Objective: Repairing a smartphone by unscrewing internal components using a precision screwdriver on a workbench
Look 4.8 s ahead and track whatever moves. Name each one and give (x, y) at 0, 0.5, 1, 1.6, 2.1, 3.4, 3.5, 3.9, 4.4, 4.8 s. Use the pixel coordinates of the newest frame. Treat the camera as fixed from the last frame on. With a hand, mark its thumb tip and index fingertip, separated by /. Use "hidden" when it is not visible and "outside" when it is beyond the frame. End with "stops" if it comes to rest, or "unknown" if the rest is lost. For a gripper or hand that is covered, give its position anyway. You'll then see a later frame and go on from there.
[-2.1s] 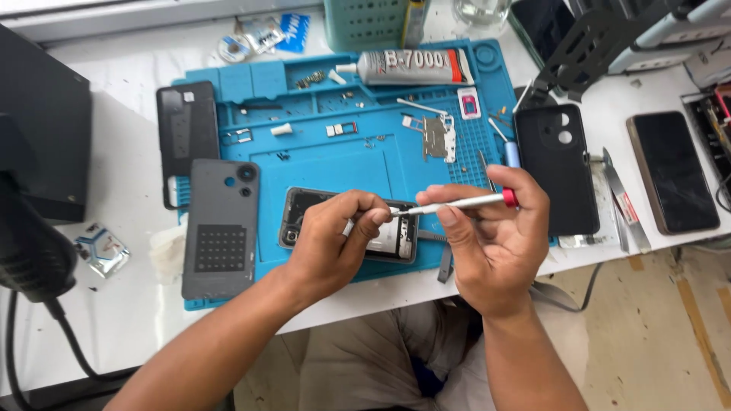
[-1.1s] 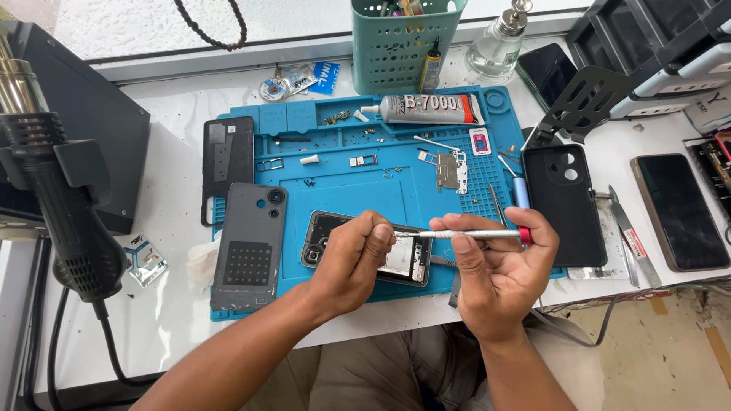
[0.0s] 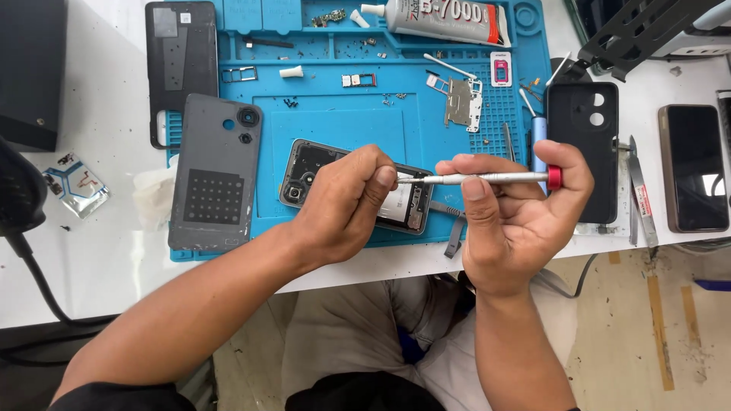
silver precision screwdriver with red cap: (485, 178) (496, 179) (601, 177) (694, 190) (701, 190) (546, 171) (499, 173) (407, 152) stops
opened smartphone with exposed battery: (356, 187) (356, 187) (361, 192) (368, 192) (389, 191) stops
left hand: (387, 174)/(390, 185) (372, 173)/(396, 173) (387, 243)/(396, 158) (391, 243)/(396, 167) (422, 239)/(426, 160) (422, 240)/(414, 138) (385, 192)/(355, 154) (325, 168)/(292, 172) (332, 171)/(303, 170) (329, 168)/(296, 172)
right hand: (474, 179)/(535, 153) (486, 178)/(548, 152) (595, 171)/(676, 156) (694, 181)/outside (706, 181)/outside (535, 164)/(620, 130) (486, 166)/(553, 133) (394, 153)/(427, 119) (387, 151)/(417, 116) (389, 152)/(423, 120)

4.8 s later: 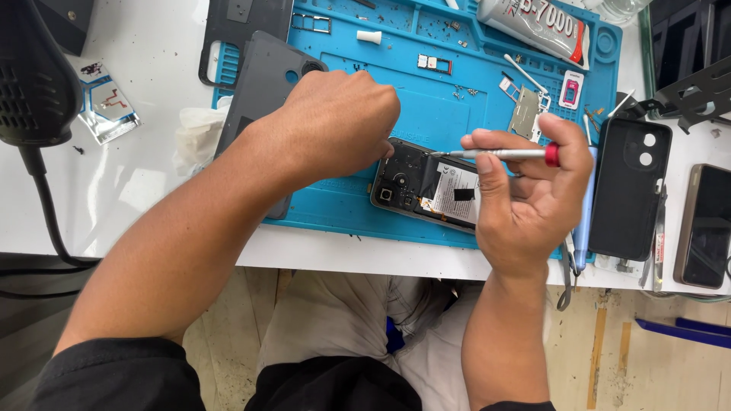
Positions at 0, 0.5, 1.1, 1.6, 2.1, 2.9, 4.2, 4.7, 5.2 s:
silver precision screwdriver with red cap: (500, 154) (638, 192) (679, 214) (664, 220) (619, 221) (665, 234) (572, 233) (569, 237) (575, 238)
left hand: (384, 148)/(354, 144) (382, 146)/(350, 150) (404, 126)/(369, 134) (480, 169)/(479, 160) (491, 205)/(498, 191) (490, 126)/(480, 123) (478, 141)/(481, 123) (457, 171)/(459, 165) (454, 168)/(457, 165)
right hand: (485, 149)/(539, 126) (624, 179)/outside (667, 199)/outside (643, 209)/outside (594, 211)/(695, 206) (674, 228)/(671, 231) (544, 224)/(598, 207) (534, 244)/(594, 211) (568, 240)/(602, 208)

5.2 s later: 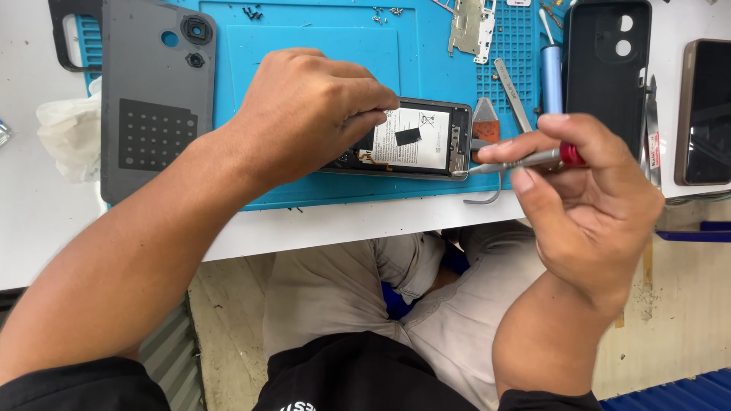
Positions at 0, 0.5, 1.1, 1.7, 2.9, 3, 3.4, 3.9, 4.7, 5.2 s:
silver precision screwdriver with red cap: (525, 162) (527, 156) (519, 162) (527, 152) (534, 151) (530, 150) (534, 150) (493, 155) (406, 142) (397, 146)
left hand: (387, 111)/(390, 106) (383, 103)/(388, 99) (369, 85)/(395, 81) (363, 84)/(394, 81) (363, 117)/(362, 129) (366, 120)/(364, 127) (362, 116)/(363, 128) (350, 77)/(360, 91) (322, 65)/(326, 71) (325, 67)/(327, 74)
right hand: (520, 166)/(548, 118) (512, 162)/(549, 111) (498, 172)/(550, 113) (501, 152)/(557, 99) (506, 157)/(570, 93) (503, 156)/(566, 93) (507, 154)/(573, 94) (468, 156)/(558, 94) (388, 146)/(438, 76) (376, 149)/(424, 83)

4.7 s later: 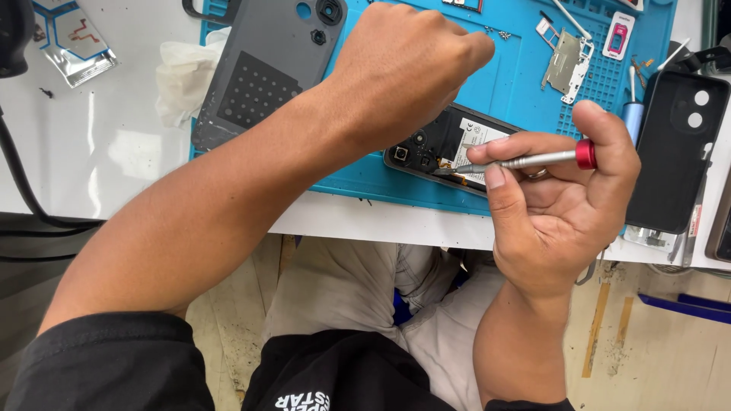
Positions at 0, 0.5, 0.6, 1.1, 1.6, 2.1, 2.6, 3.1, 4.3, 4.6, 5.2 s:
silver precision screwdriver with red cap: (521, 162) (511, 164) (501, 168) (484, 159) (476, 166) (485, 165) (494, 164) (548, 158) (651, 156) (692, 170) (636, 210)
left hand: (426, 67)/(435, 75) (429, 70)/(435, 78) (425, 71)/(434, 78) (423, 61)/(437, 65) (442, 69)/(470, 55) (452, 84)/(479, 70) (474, 87)/(478, 74) (510, 60)/(540, 59) (522, 92)/(551, 72) (530, 72)/(546, 52) (490, 112)/(497, 90)
right hand: (495, 161)/(582, 109) (481, 161)/(568, 112) (461, 164)/(543, 123) (466, 162)/(511, 115) (462, 173)/(492, 131) (435, 163)/(465, 142) (465, 175)/(499, 123) (514, 163)/(597, 109) (623, 145)/outside (672, 156)/outside (609, 201)/(694, 188)

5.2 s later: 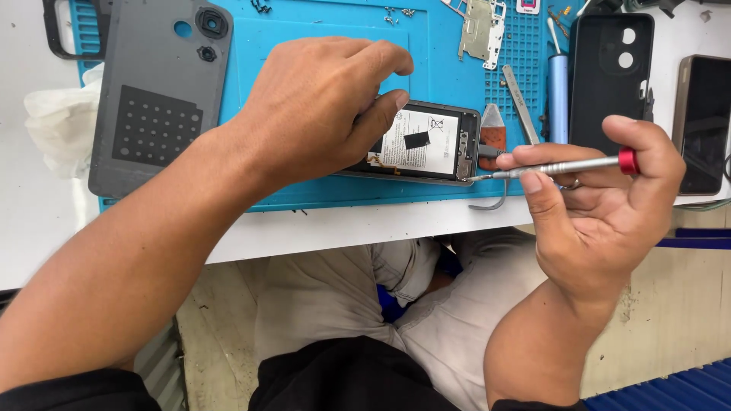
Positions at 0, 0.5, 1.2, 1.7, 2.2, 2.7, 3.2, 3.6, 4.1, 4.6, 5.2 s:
silver precision screwdriver with red cap: (557, 169) (542, 172) (545, 168) (538, 173) (545, 169) (569, 167) (522, 161) (432, 11) outside outside outside
left hand: (398, 95)/(402, 71) (398, 94)/(400, 68) (407, 131)/(390, 98) (405, 131)/(391, 99) (406, 130)/(392, 99) (402, 127)/(388, 99) outside outside outside outside outside
right hand: (533, 165)/(605, 136) (515, 185)/(581, 133) (508, 174)/(578, 133) (512, 171)/(572, 138) (503, 176)/(576, 134) (535, 156)/(631, 117) (502, 152)/(591, 116) outside outside outside outside

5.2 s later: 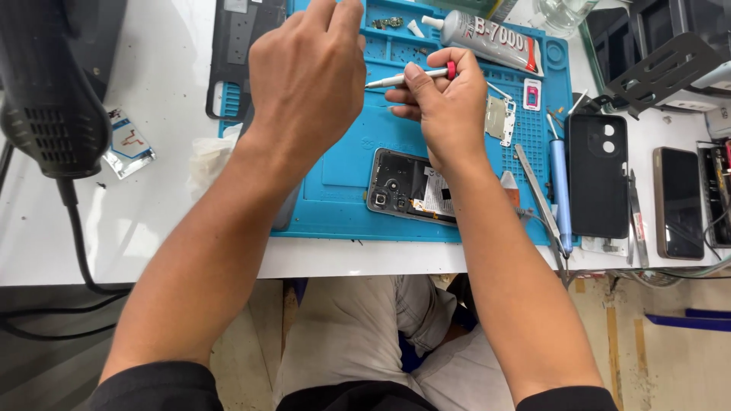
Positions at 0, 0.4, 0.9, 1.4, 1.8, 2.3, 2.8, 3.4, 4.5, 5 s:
silver precision screwdriver with red cap: (411, 78) (426, 78) (503, 121) (507, 137) (510, 143) (505, 145) (503, 148) (525, 152) (525, 164) (467, 178)
left hand: (357, 32)/(355, 7) (363, 35)/(359, 13) (446, 136)/(450, 111) (445, 130)/(451, 129) (448, 137)/(458, 137) (446, 150)/(460, 145) (453, 140)/(460, 139) (449, 126)/(460, 145) (438, 128)/(445, 122) (410, 115)/(413, 91)
right hand: (411, 65)/(429, 64) (437, 66)/(456, 66) (524, 100)/(533, 108) (528, 119)/(541, 118) (529, 128)/(551, 118) (518, 133)/(540, 122) (519, 137)/(538, 124) (532, 149)/(589, 128) (513, 161)/(586, 127) (455, 179)/(501, 138)

